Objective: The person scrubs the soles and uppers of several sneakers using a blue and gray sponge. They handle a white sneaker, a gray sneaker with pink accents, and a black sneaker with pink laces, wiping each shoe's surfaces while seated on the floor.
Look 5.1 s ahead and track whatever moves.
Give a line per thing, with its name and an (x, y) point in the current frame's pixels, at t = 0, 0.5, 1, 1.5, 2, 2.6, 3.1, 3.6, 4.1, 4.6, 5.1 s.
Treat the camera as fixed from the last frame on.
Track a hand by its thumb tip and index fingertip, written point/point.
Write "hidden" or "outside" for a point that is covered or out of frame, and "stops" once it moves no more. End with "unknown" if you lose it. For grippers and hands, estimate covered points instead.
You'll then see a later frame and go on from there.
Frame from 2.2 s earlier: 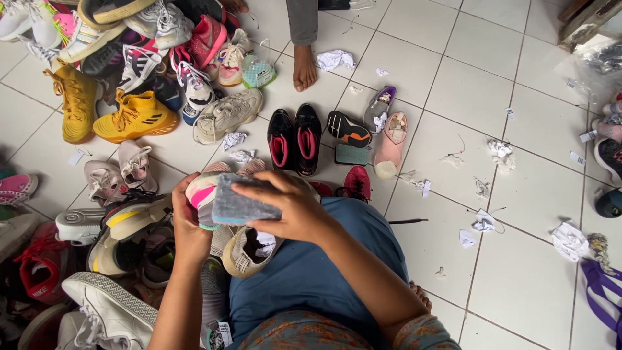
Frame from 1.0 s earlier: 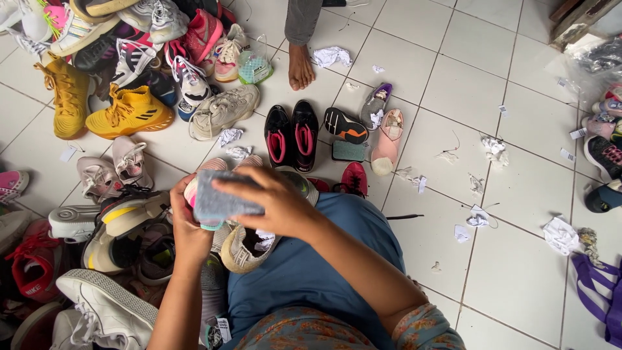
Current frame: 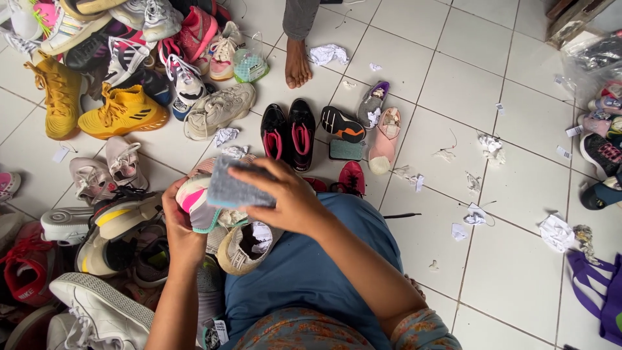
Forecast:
blue, gray and pink sponge: (239, 184) (247, 199) (224, 194) (231, 175) (246, 186) (259, 181) (233, 176) (227, 190) (276, 178) (282, 171) (225, 200)
gray sneaker with pink heel and teal trim: (216, 201) (215, 199) (230, 198) (214, 203) (213, 200) (223, 202) (216, 206) (204, 204) (214, 194) (226, 199) (225, 201)
left hand: (222, 208)/(186, 181) (221, 203)/(185, 179) (221, 207)/(185, 181) (222, 208)/(185, 183) (220, 207)/(183, 184) (222, 209)/(183, 186) (223, 212)/(184, 187) (214, 207)/(172, 186) (199, 204)/(154, 191) (213, 206)/(173, 187) (224, 208)/(183, 184)
right hand: (249, 208)/(234, 172) (255, 221)/(240, 186) (235, 213)/(214, 180) (238, 198)/(222, 161) (255, 210)/(239, 172) (268, 202)/(257, 169) (246, 200)/(228, 165) (237, 214)/(218, 175) (280, 200)/(278, 167) (283, 192)/(282, 159) (233, 225)/(215, 187)

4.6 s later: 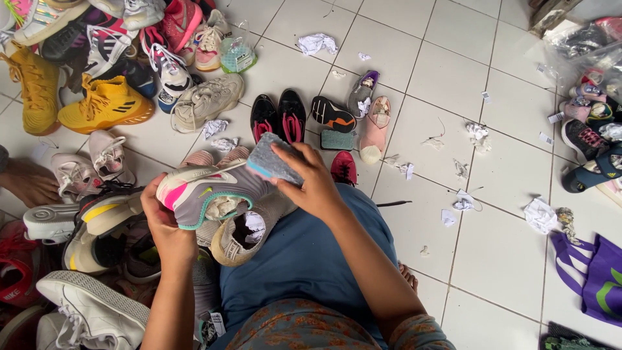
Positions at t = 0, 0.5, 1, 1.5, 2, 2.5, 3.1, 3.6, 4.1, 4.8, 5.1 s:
blue, gray and pink sponge: (275, 159) (219, 190) (257, 155) (298, 138) (231, 176) (257, 151) (283, 149) (305, 140) (338, 145) (287, 149) (283, 151)
gray sneaker with pink heel and teal trim: (219, 190) (217, 192) (204, 172) (216, 170) (209, 189) (203, 177) (217, 162) (232, 152) (282, 152) (260, 152) (255, 150)
left hand: (206, 198)/(163, 179) (217, 199)/(173, 176) (195, 181)/(146, 173) (198, 181)/(146, 169) (225, 192)/(178, 169) (197, 185)/(147, 177) (196, 183)/(160, 186) (203, 179)/(174, 186) (260, 206)/(232, 177) (259, 180)/(239, 153) (250, 181)/(234, 155)
right hand: (276, 181)/(275, 147) (228, 214)/(208, 176) (258, 179)/(262, 144) (296, 156)/(304, 124) (240, 201)/(224, 162) (257, 174)/(262, 141) (278, 168)/(294, 136) (294, 155)/(327, 129) (347, 154)/(334, 125) (283, 170)/(299, 137) (281, 170)/(295, 138)

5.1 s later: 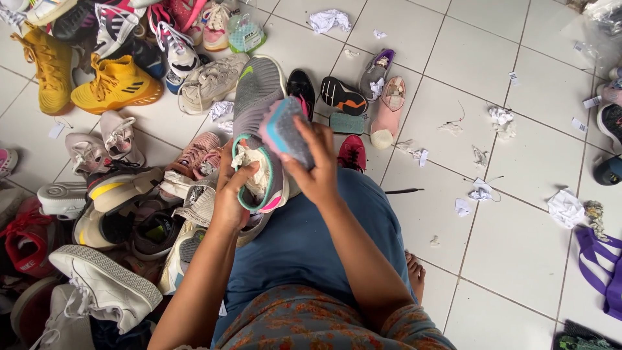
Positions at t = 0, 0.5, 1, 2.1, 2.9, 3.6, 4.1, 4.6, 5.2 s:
blue, gray and pink sponge: (287, 132) (296, 129) (270, 147) (276, 128) (291, 117) (291, 123) (265, 143) (282, 133) (264, 145)
gray sneaker with pink heel and teal trim: (259, 131) (244, 127) (235, 116) (240, 166) (242, 161) (238, 148) (235, 138) (229, 132) (221, 124)
left hand: (252, 163)/(237, 136) (241, 165)/(223, 141) (235, 157)/(217, 133) (229, 195)/(223, 142) (229, 200)/(219, 153) (231, 186)/(210, 148) (234, 173)/(211, 142) (223, 170)/(210, 145) (217, 163)/(207, 142)
right hand: (284, 152)/(299, 119) (293, 144)/(306, 115) (273, 169)/(283, 133) (282, 156)/(273, 117) (291, 139)/(296, 104) (289, 142)/(301, 112) (266, 165)/(279, 132) (279, 149)/(296, 120) (262, 164)/(273, 132)

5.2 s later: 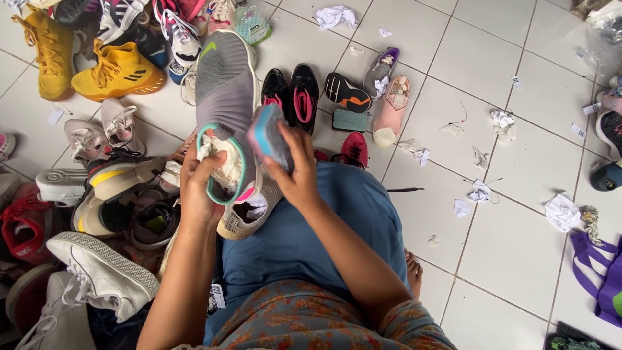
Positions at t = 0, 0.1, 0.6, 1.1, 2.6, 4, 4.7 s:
blue, gray and pink sponge: (270, 137) (275, 135) (258, 149) (264, 144) (272, 149) (305, 145) (285, 136)
gray sneaker with pink heel and teal trim: (227, 115) (225, 112) (212, 105) (188, 101) (177, 125) (251, 145) (234, 127)
left hand: (223, 154)/(213, 132) (220, 152)/(211, 131) (216, 146)/(205, 128) (196, 144)/(183, 127) (186, 131)/(205, 128) (255, 155)/(247, 155) (221, 123)/(217, 136)
right hand: (267, 156)/(280, 125) (274, 154)/(288, 122) (259, 170)/(271, 134) (265, 164)/(275, 130) (264, 173)/(284, 131) (314, 155)/(299, 121) (279, 154)/(294, 128)

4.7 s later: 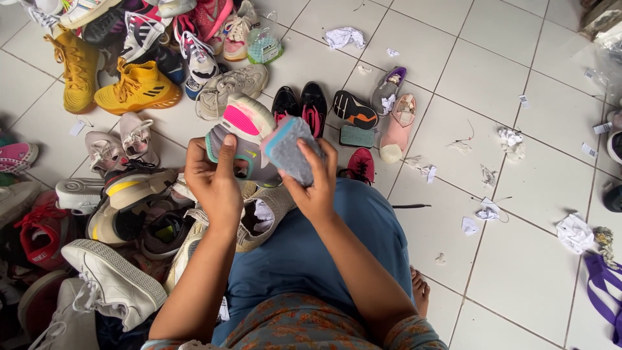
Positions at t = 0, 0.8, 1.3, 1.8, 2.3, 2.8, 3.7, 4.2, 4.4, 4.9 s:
blue, gray and pink sponge: (292, 151) (269, 162) (262, 165) (288, 144) (263, 167) (300, 142) (311, 154) (293, 224) (290, 221) (287, 218)
gray sneaker with pink heel and teal trim: (243, 141) (223, 139) (231, 137) (239, 143) (227, 139) (219, 123) (233, 154) (215, 196) (214, 208) (226, 190)
left hand: (231, 138)/(226, 149) (204, 141)/(203, 156) (219, 141)/(216, 155) (227, 149)/(223, 161) (208, 150)/(207, 162) (174, 136)/(178, 149) (223, 169)/(218, 160) (187, 213)/(201, 201) (203, 229)/(214, 222) (245, 221)/(230, 212)
right hand: (286, 168)/(300, 143) (267, 183)/(278, 155) (264, 186)/(271, 160) (279, 162)/(294, 135) (260, 188)/(270, 162) (292, 158)/(309, 135) (317, 153)/(312, 153) (301, 220)/(284, 225) (298, 218)/(280, 220) (298, 220)/(281, 212)

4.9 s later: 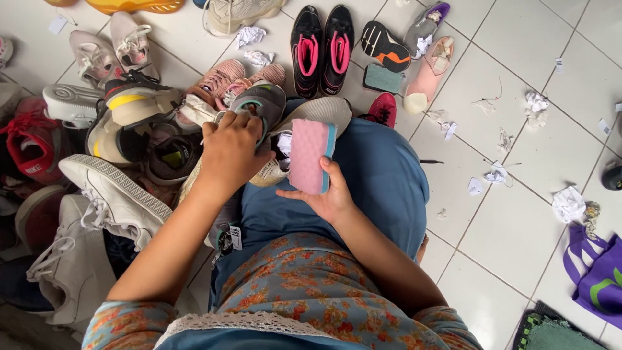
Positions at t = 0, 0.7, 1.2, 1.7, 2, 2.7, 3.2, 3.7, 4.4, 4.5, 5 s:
blue, gray and pink sponge: (312, 156) (295, 140) (111, 253) (326, 81) (317, 88) (323, 92) (326, 75) (265, 200) (374, 153) (377, 142) (354, 134)
gray sneaker with pink heel and teal trim: (255, 115) (231, 100) (36, 263) (50, 243) (57, 232) stops
beige knit slip-on sneaker: (292, 138) (291, 99) (108, 196) (119, 210) stops
black sneaker with pink lining: (307, 52) (307, 52) (307, 52) (307, 52) (307, 52) (311, 41) (307, 38) (285, 113) (281, 143) (281, 144) (273, 140)
black sneaker with pink lining: (337, 50) (337, 50) (337, 50) (337, 50) (337, 50) (344, 42) (353, 37) (335, 131) (324, 163) (324, 162) (314, 157)
left hand: (268, 153)/(254, 141) (247, 138)/(243, 129) (58, 288)/(48, 283) (115, 167)/(106, 149) (300, 72)/(306, 64) (313, 79)/(305, 74) (317, 54)/(311, 53) (271, 147)/(252, 151) (322, 215)/(297, 146) (324, 208)/(301, 143) (312, 178)/(309, 143)
right hand: (326, 158)/(304, 149) (308, 146)/(285, 134) (133, 254)/(102, 245) (329, 87)/(320, 70) (314, 97)/(321, 86) (319, 107)/(322, 77) (318, 88)/(333, 63) (277, 232)/(278, 178) (371, 165)/(381, 121) (371, 145)/(396, 110) (346, 154)/(362, 120)

